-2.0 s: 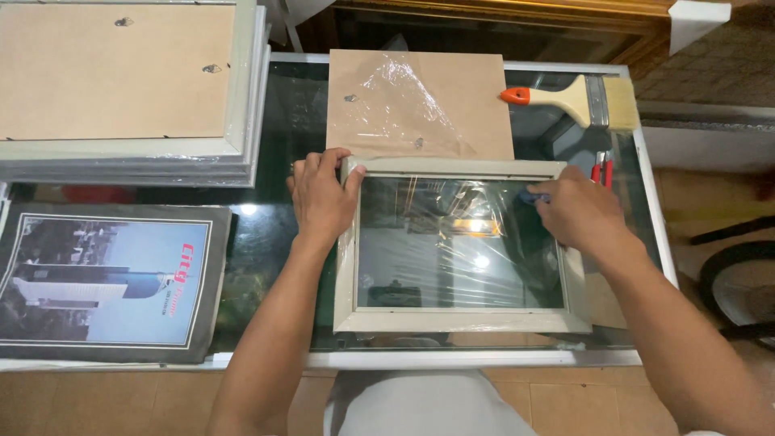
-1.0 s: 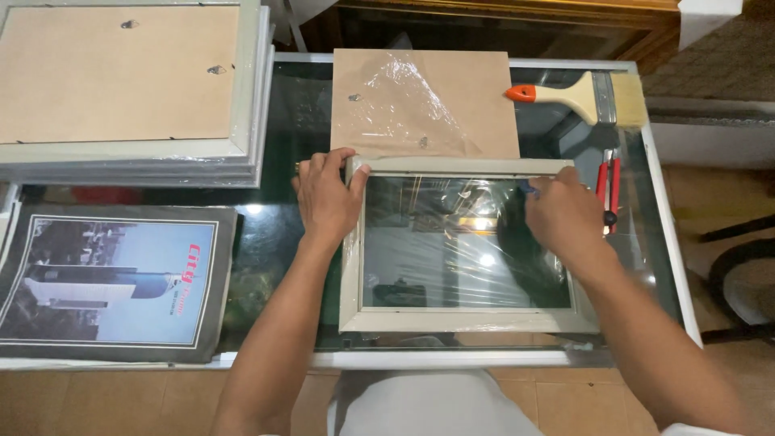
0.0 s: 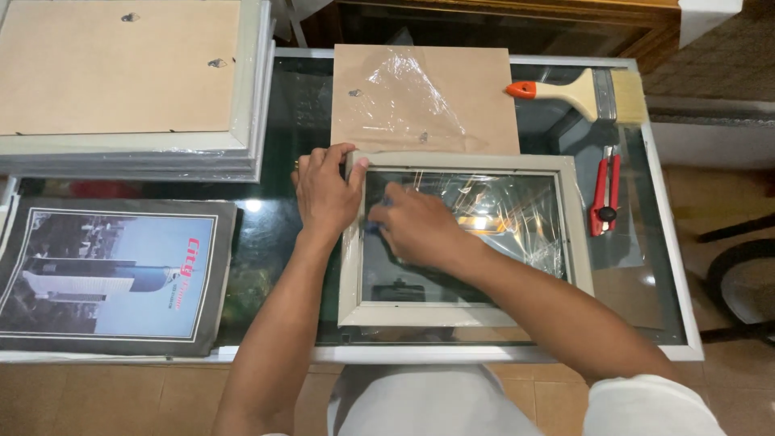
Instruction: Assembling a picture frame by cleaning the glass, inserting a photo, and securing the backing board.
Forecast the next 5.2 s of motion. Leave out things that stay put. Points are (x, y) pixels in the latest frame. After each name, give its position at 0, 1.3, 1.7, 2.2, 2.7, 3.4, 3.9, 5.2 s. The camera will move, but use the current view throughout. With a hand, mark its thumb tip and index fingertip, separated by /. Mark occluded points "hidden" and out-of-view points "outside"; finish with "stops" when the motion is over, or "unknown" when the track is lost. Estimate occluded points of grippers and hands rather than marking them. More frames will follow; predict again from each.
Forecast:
blue denim cloth: (378, 217) (539, 219) (392, 253) (542, 216) (377, 243) (372, 213) (538, 193) (488, 265)
right hand: (387, 231)/(377, 221) (541, 229)/(548, 215) (404, 264)/(393, 251) (551, 228)/(544, 215) (392, 257)/(375, 232) (379, 223)/(370, 197) (544, 210)/(548, 185) (509, 292)/(486, 275)

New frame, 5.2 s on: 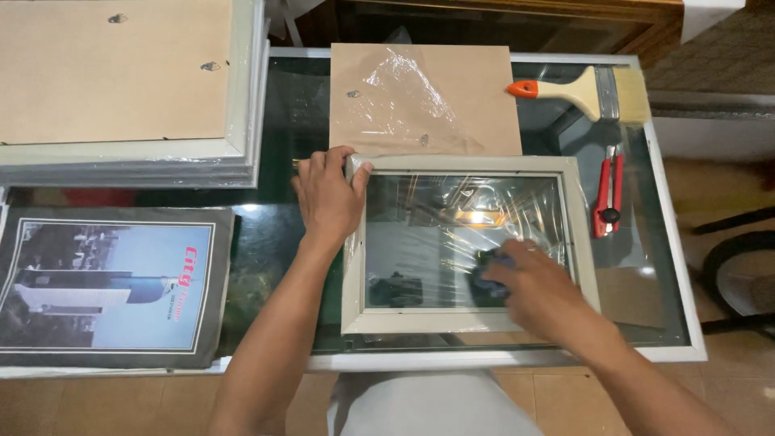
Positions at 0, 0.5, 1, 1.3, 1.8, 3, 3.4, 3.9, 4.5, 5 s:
blue denim cloth: (493, 269) (501, 224) (364, 205) (499, 189) (540, 265) (384, 213) (529, 216) (369, 188) (656, 201) (661, 217)
left hand: (368, 166)/(350, 155) (367, 166)/(351, 156) (362, 168)/(351, 155) (364, 169)/(350, 155) (362, 169)/(350, 157) (364, 168)/(354, 155) (365, 168)/(354, 155) (359, 166)/(353, 156) (364, 166)/(350, 151) (357, 184)/(343, 153)
right hand: (514, 296)/(490, 279) (513, 236)/(504, 213) (375, 211)/(370, 188) (510, 205)/(500, 183) (541, 279)/(537, 255) (383, 231)/(384, 193) (534, 240)/(535, 207) (386, 211)/(371, 181) (652, 213)/(657, 186) (536, 179)/(536, 152)

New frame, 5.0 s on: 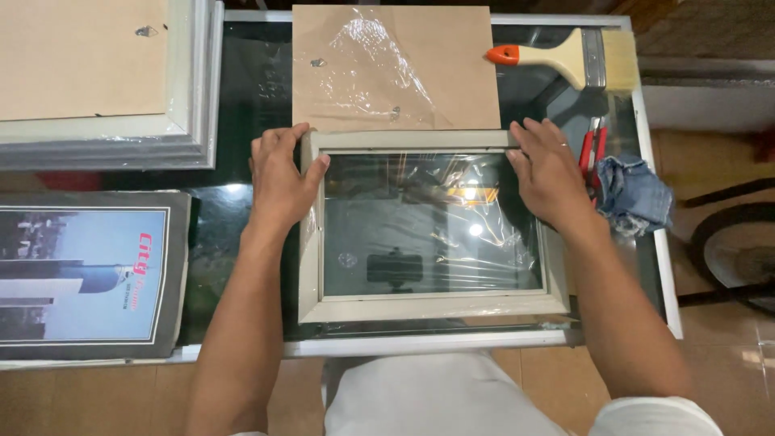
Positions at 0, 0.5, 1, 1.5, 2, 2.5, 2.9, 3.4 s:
wide paintbrush with orange tip: (570, 58) (570, 58) (570, 58) (570, 58) (570, 57) (493, 67) (545, 142) (376, 242)
city skyscraper photo print: (70, 275) (70, 275) (64, 277) (51, 270) (41, 275) stops
left hand: (323, 163)/(307, 129) (323, 157)/(309, 129) outside outside/(8, 260) (57, 199)/(38, 194) (306, 166)/(306, 137) (301, 164)/(298, 135) (310, 162)/(299, 134)
right hand: (513, 154)/(513, 126) (505, 158)/(512, 130) (508, 154)/(511, 131) (507, 154)/(508, 132) (566, 95)/(555, 39) (482, 85)/(489, 57) (542, 151)/(543, 128) (385, 258)/(383, 232)

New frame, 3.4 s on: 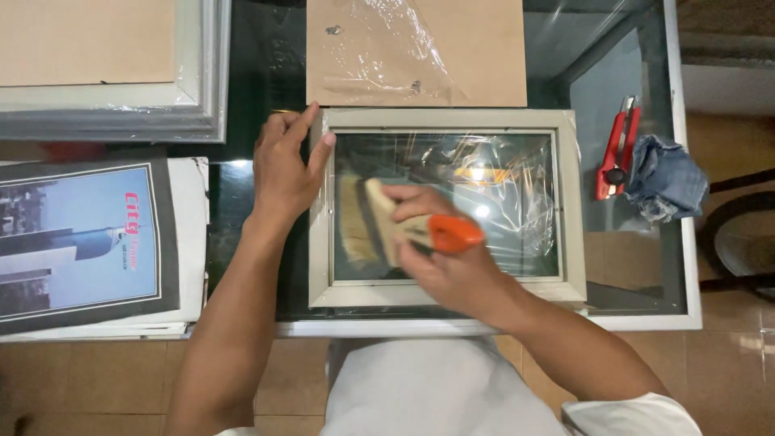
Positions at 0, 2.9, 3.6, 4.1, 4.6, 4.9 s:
wide paintbrush with orange tip: (397, 224) hidden (669, 52) stops
city skyscraper photo print: (67, 246) hidden hidden (381, 185) (455, 86) (503, 96)
right hand: (406, 241)/(406, 215) (760, 76)/(724, 54) (683, 89)/(703, 68) (495, 146)/(469, 80) (582, 112)/(588, 90) (631, 125)/(646, 127)

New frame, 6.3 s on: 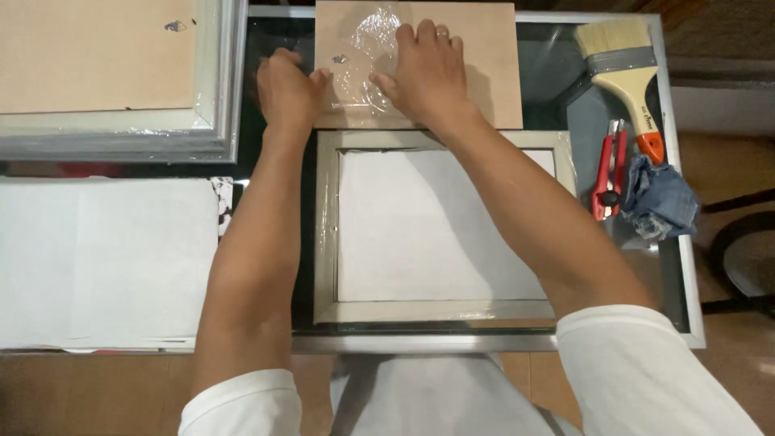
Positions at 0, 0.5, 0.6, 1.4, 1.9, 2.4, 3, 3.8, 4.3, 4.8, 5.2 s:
clear plastic sheet: (381, 69) (430, 48) (442, 45) (478, 77) (489, 124) (446, 227) (446, 224) (446, 223) (445, 222) (446, 219) (427, 156)
brown backing board with hangers: (418, 65) (418, 65) (418, 65) (418, 65) (418, 65) (418, 65) (418, 65) (418, 65) (420, 62) (465, 32) (468, 239)
left hand: (322, 76)/(296, 63) outside (413, 10)/(405, 15) (422, 145)/(425, 142) (390, 169)/(398, 145) (365, 276)/(369, 274) (418, 334)/(410, 254) (490, 330)/(469, 247) (488, 328)/(468, 258) (473, 320)/(457, 254) (466, 323)/(448, 298)
right hand: (379, 74)/(408, 35) (516, 6)/(492, 10) (504, 28)/outside (501, 19)/(500, 11) (612, 92)/(597, 102) (539, 279)/(521, 256) (518, 307)/(509, 243) (468, 86)/(476, 26) (444, 73)/outside outside (500, 196)/(508, 149)

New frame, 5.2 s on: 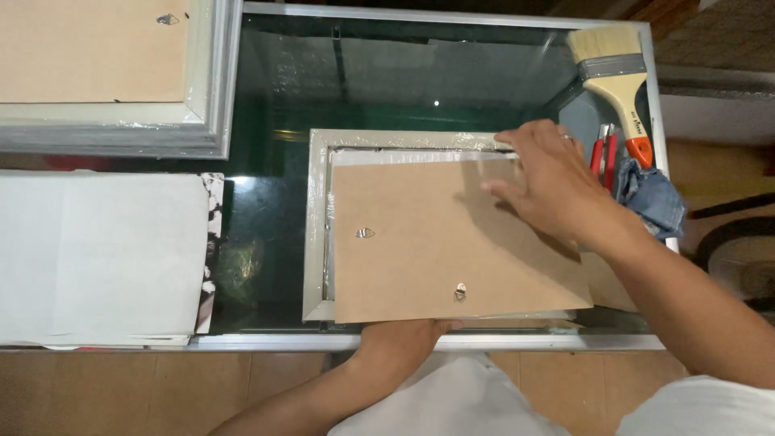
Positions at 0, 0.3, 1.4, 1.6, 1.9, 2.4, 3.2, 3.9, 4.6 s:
brown backing board with hangers: (454, 239) (449, 237) (439, 222) (438, 220) (440, 221) (436, 218) (435, 216) (435, 216) (431, 223)
left hand: (454, 323)/(436, 298) (454, 324)/(431, 288) (377, 286)/(344, 236) (379, 289)/(344, 234) (378, 290)/(346, 234) (540, 221)/(551, 205) (539, 216)/(545, 206) (538, 219)/(551, 186) (530, 214)/(543, 167)
right hand: (489, 196)/(497, 149) (483, 314)/(464, 256) (478, 305)/(503, 240) (481, 299)/(505, 240) (483, 302)/(521, 231) (485, 299)/(531, 255) (554, 230)/(563, 223) (550, 230)/(558, 229) (504, 255)/(542, 206)

